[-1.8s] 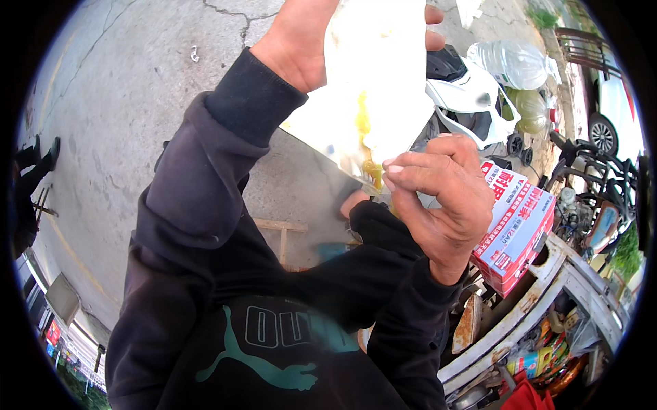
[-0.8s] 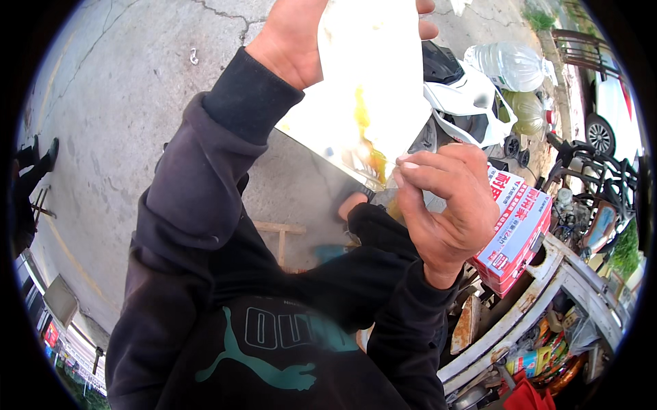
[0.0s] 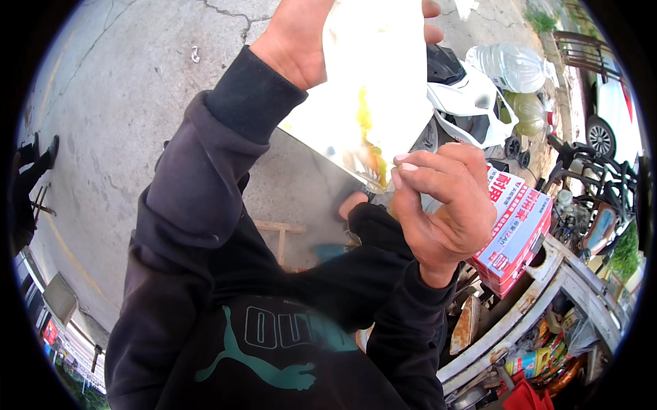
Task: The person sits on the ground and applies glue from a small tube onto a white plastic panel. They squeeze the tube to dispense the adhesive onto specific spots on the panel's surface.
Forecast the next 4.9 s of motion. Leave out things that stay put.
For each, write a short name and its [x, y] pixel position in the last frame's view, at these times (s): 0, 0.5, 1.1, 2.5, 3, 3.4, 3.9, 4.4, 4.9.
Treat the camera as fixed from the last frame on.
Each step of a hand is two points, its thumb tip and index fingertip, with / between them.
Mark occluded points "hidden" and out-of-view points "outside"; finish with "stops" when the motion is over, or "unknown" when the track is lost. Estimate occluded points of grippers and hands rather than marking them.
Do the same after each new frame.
right hand: [405, 169]/[410, 167] [403, 174]/[406, 171] [399, 179]/[402, 171] [402, 184]/[406, 176] [403, 177]/[410, 167] [403, 169]/[405, 165] [405, 171]/[409, 171] [404, 178]/[405, 173] [404, 180]/[407, 173]

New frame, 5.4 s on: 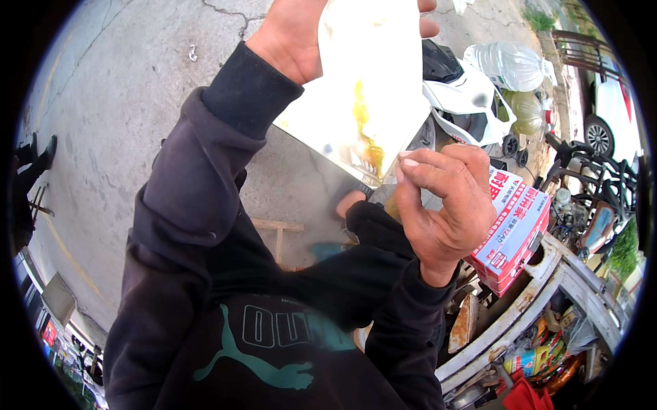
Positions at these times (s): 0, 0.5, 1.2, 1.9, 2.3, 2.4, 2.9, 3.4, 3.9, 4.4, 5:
white plastic fairing panel: [370, 54] [373, 57] outside outside outside outside outside [361, 1] [360, 20] [362, 29] [360, 31]
small thin applicator stick: [393, 163] [383, 157] hidden hidden hidden hidden hidden [377, 149] [388, 150] [385, 154] [392, 156]
right hand: [408, 170]/[410, 169] [402, 169]/[402, 166] [390, 174]/[397, 172] [366, 168]/[370, 163] [371, 164]/[378, 163] [373, 167]/[378, 165] [368, 160]/[385, 159] [393, 160]/[399, 155] [399, 156]/[404, 152] [401, 158]/[403, 154] [402, 165]/[408, 157]

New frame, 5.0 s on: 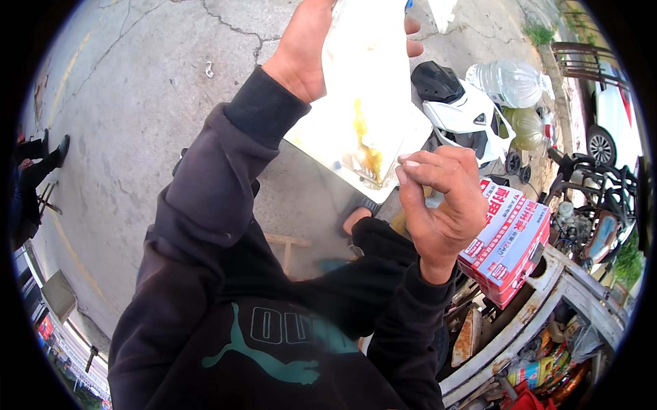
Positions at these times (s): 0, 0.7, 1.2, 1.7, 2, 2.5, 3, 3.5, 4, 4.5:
white plastic fairing panel: [366, 59] [366, 63] [364, 66] [370, 71] [372, 72] [375, 73] [375, 76] [373, 73] [374, 74] [369, 72]
left hand: outside outside outside outside/[416, 5] outside/[414, 9] outside/[415, 8] outside/[417, 9] outside/[414, 7] outside/[414, 8] outside/[412, 3]

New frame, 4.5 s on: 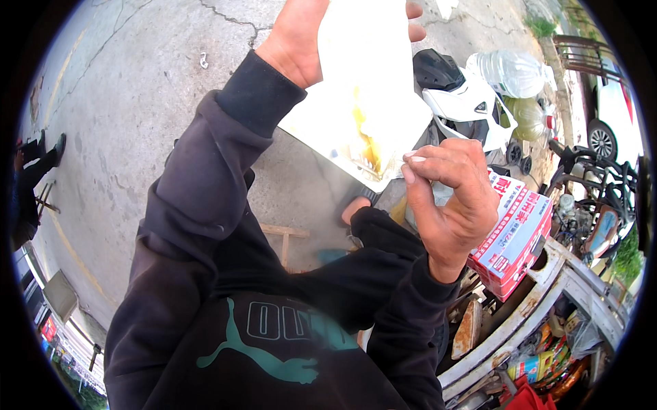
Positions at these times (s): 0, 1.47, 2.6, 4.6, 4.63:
white plastic fairing panel: [364, 55] [369, 56] [391, 58] [334, 73] [332, 73]
small thin applicator stick: [399, 163] [383, 155] hidden hidden hidden
left hand: outside outside outside/[440, 28] [333, 65]/[319, 73] [332, 67]/[318, 74]
right hand: [410, 173]/[416, 161] [396, 170]/[397, 159] [399, 139]/[402, 130] [475, 152]/[485, 133] [475, 151]/[484, 132]

